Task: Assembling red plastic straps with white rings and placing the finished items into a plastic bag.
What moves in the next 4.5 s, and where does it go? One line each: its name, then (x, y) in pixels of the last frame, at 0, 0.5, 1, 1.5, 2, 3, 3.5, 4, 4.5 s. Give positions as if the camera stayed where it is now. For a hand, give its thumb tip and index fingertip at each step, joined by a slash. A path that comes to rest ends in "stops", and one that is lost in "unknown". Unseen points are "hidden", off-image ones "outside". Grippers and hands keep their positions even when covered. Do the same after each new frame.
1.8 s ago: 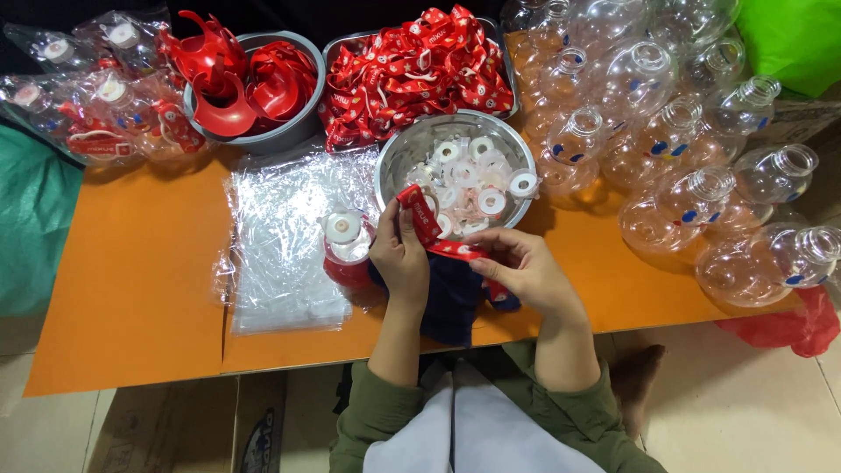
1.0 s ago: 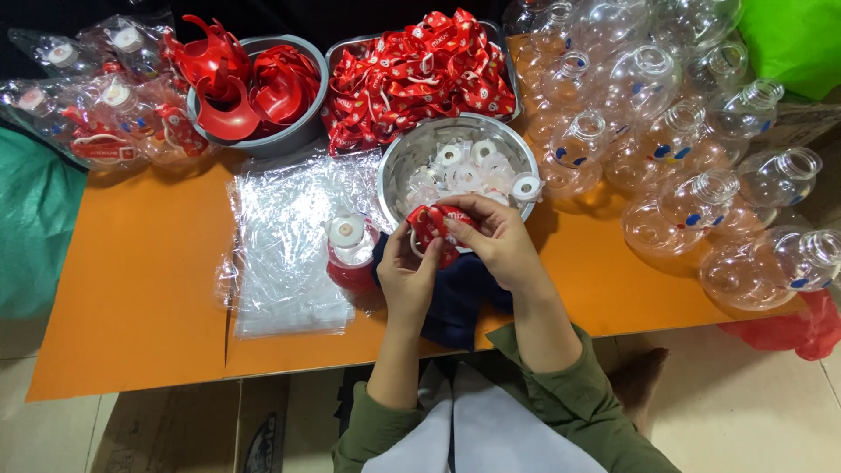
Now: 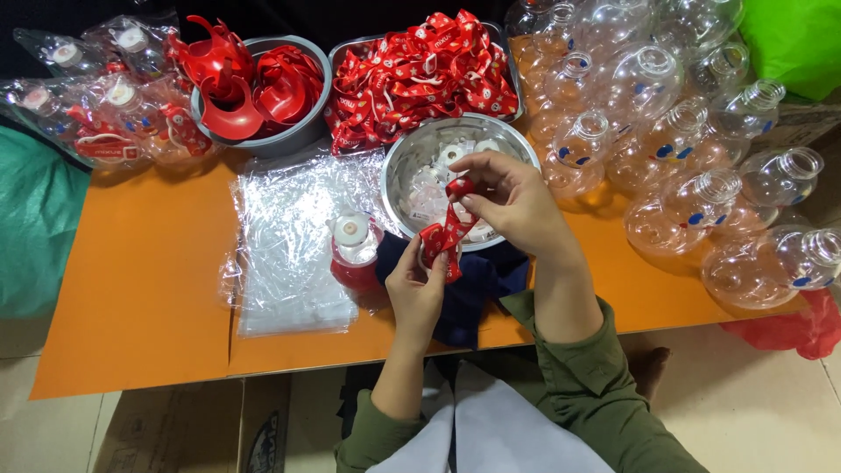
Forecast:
red patterned strap with white loop: (447, 230) (451, 238) (441, 235) (440, 245) (440, 242) (433, 253) (424, 264) (419, 270) (432, 272)
dark blue cloth: (470, 289) (470, 289) (470, 289) (470, 289) (470, 289) (470, 289) (470, 289) (479, 282) (545, 248)
left hand: (448, 252)/(425, 229) (449, 260)/(429, 234) (442, 257)/(417, 234) (448, 260)/(422, 239) (448, 264)/(426, 241) (437, 261)/(414, 240) (424, 270)/(424, 270) (418, 274)/(416, 275) (433, 274)/(427, 269)
right hand: (459, 202)/(451, 169) (485, 178)/(468, 166) (464, 185)/(453, 175) (469, 179)/(454, 188) (438, 179)/(436, 150) (437, 248)/(434, 229) (443, 263)/(449, 234) (439, 316)/(437, 276) (498, 271)/(497, 256)

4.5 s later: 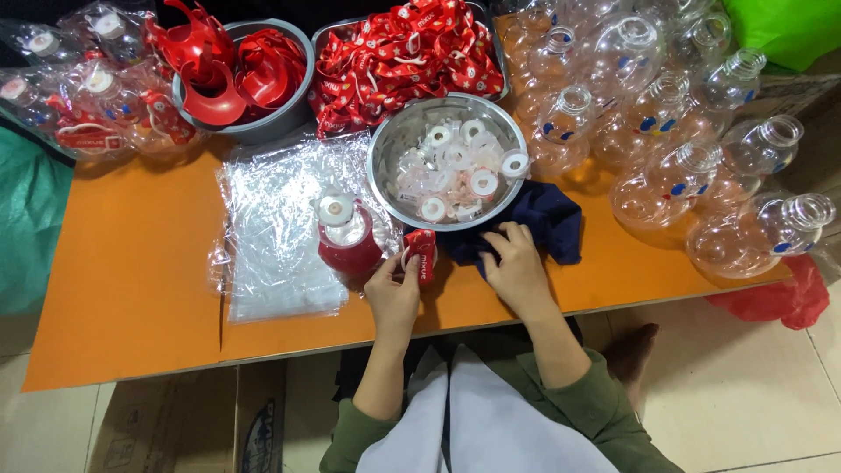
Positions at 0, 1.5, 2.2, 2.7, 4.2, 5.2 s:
red patterned strap with white loop: (419, 255) hidden hidden hidden (352, 272) (352, 272)
dark blue cloth: (528, 226) (517, 241) stops
clear bottle with red holder and white cap: (347, 239) (341, 239) (360, 228) (347, 236) (342, 244) (342, 244)
clear plastic bag: hidden hidden (281, 235) (178, 201) (371, 250) (356, 274)
left hand: (419, 257)/(414, 253) (295, 255)/(286, 243) (271, 254)/(269, 249) (199, 284)/(193, 283) (301, 261)/(280, 242) (282, 220)/(246, 211)
right hand: (485, 253)/(484, 239) (339, 258)/(368, 199) (356, 252)/(387, 201) (343, 258)/(368, 202) (478, 207)/(463, 187) (406, 282)/(399, 284)

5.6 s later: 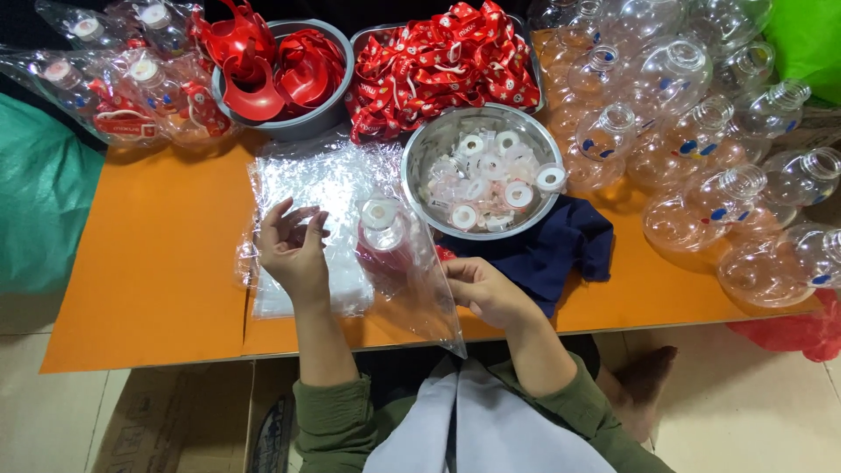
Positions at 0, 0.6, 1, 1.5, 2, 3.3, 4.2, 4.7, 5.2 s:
clear plastic bag: (390, 276) (384, 284) (382, 286) (396, 290) (398, 292) (385, 279) (390, 269) (386, 274) (367, 277)
left hand: (324, 212)/(291, 200) (324, 222)/(289, 211) (301, 231)/(298, 233) (317, 236)/(308, 240) (322, 236)/(313, 239) (295, 234)/(300, 242) (466, 341)/(422, 291) (378, 298)/(388, 297) (395, 309)/(394, 307)
right hand: (431, 281)/(432, 292) (421, 317)/(411, 266) (438, 291)/(425, 277) (428, 265)/(422, 247) (434, 270)/(422, 246) (454, 227)/(455, 233) (464, 193)/(463, 199) (457, 207)/(456, 211) (437, 225)/(437, 228)

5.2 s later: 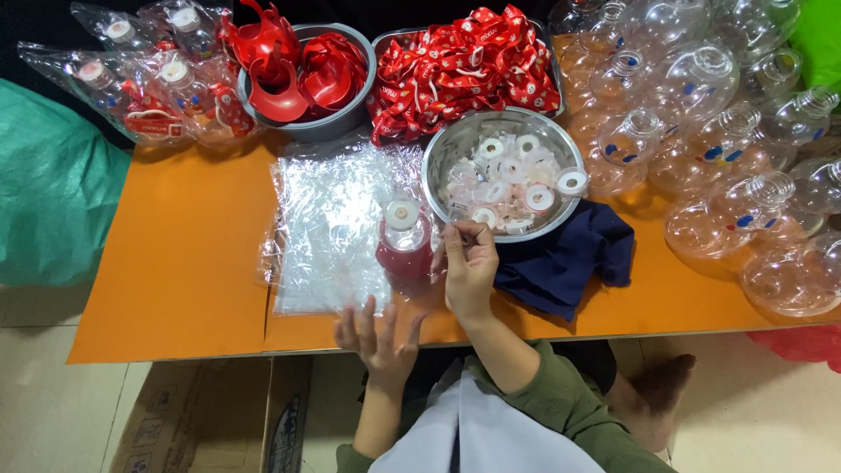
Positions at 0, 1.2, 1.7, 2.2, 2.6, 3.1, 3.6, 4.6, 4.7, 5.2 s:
clear plastic bag: (384, 279) (328, 251) (322, 242) (326, 245) (327, 252) (325, 256) (320, 263) (310, 262) (311, 259) (304, 247)
left hand: (410, 310)/(410, 309) (308, 259)/(311, 250) (300, 240)/(304, 231) (305, 247)/(310, 240) (306, 265)/(308, 256) (291, 275)/(295, 269) (270, 283)/(271, 279) (345, 293)/(313, 286) (338, 290)/(306, 275) (292, 273)/(269, 247)
right hand: (454, 229)/(453, 232) (392, 263)/(416, 206) (398, 259)/(418, 195) (390, 254)/(372, 241) (354, 260)/(338, 260) (344, 268)/(333, 265) (358, 287)/(351, 285) (348, 297)/(304, 258) (354, 291)/(314, 259) (416, 237)/(411, 215)

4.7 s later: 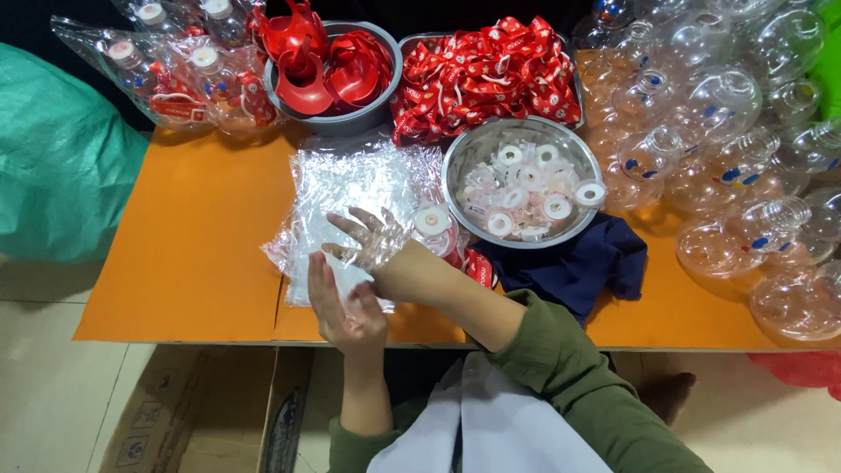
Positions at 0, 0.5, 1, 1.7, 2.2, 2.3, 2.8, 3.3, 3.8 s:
clear bottle with red holder and white cap: (435, 236) (431, 243) (428, 246) (422, 269) (426, 270) (427, 270) (458, 264) (492, 242) (490, 236)
clear plastic bag: (331, 250) (328, 236) (330, 235) (346, 235) (341, 230) (340, 229) (348, 233) (378, 235) (393, 235)
left hand: (358, 282)/(328, 264) (315, 261)/(295, 234) (318, 254)/(295, 227) (346, 248)/(329, 221) (327, 237)/(312, 207) (324, 238)/(310, 209) (336, 241)/(325, 211) (382, 248)/(376, 218) (408, 254)/(404, 227)
right hand: (367, 285)/(332, 250) (437, 236)/(435, 213) (409, 267)/(445, 200) (408, 317)/(421, 243) (408, 306)/(424, 247) (409, 304)/(425, 243) (447, 300)/(466, 228) (490, 276)/(535, 203) (509, 273)/(538, 211)

